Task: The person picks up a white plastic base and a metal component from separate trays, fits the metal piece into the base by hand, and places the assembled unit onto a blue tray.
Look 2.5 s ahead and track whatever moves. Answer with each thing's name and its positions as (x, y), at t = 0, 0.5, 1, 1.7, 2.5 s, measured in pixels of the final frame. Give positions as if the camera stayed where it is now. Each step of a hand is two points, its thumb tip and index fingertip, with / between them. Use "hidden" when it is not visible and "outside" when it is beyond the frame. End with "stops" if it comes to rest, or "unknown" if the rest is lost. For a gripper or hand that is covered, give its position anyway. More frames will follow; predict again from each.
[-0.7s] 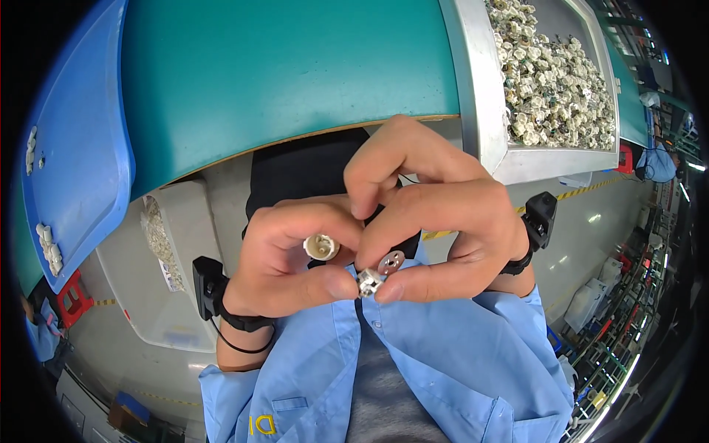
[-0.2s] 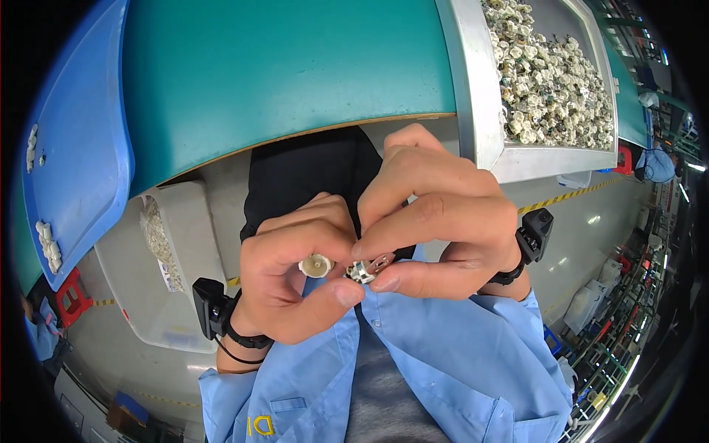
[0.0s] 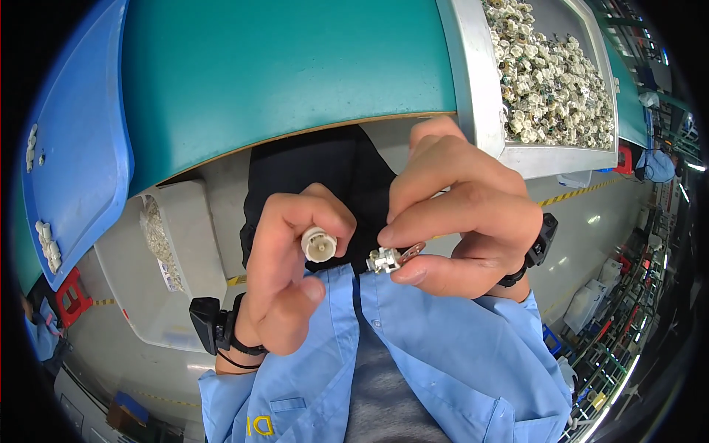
white plastic base: (319, 245) (333, 227) (347, 242) (350, 244) (353, 246)
metal component with bracket: (389, 260) (359, 228) (363, 239) (360, 232) (357, 225)
left hand: (333, 274)/(338, 224) (348, 236)/(332, 178) (351, 233)/(351, 195) (362, 233)/(360, 221) (372, 249)/(336, 226)
right hand: (388, 279)/(388, 237) (366, 237)/(371, 205) (372, 252)/(377, 221) (374, 250)/(380, 230) (333, 245)/(339, 196)

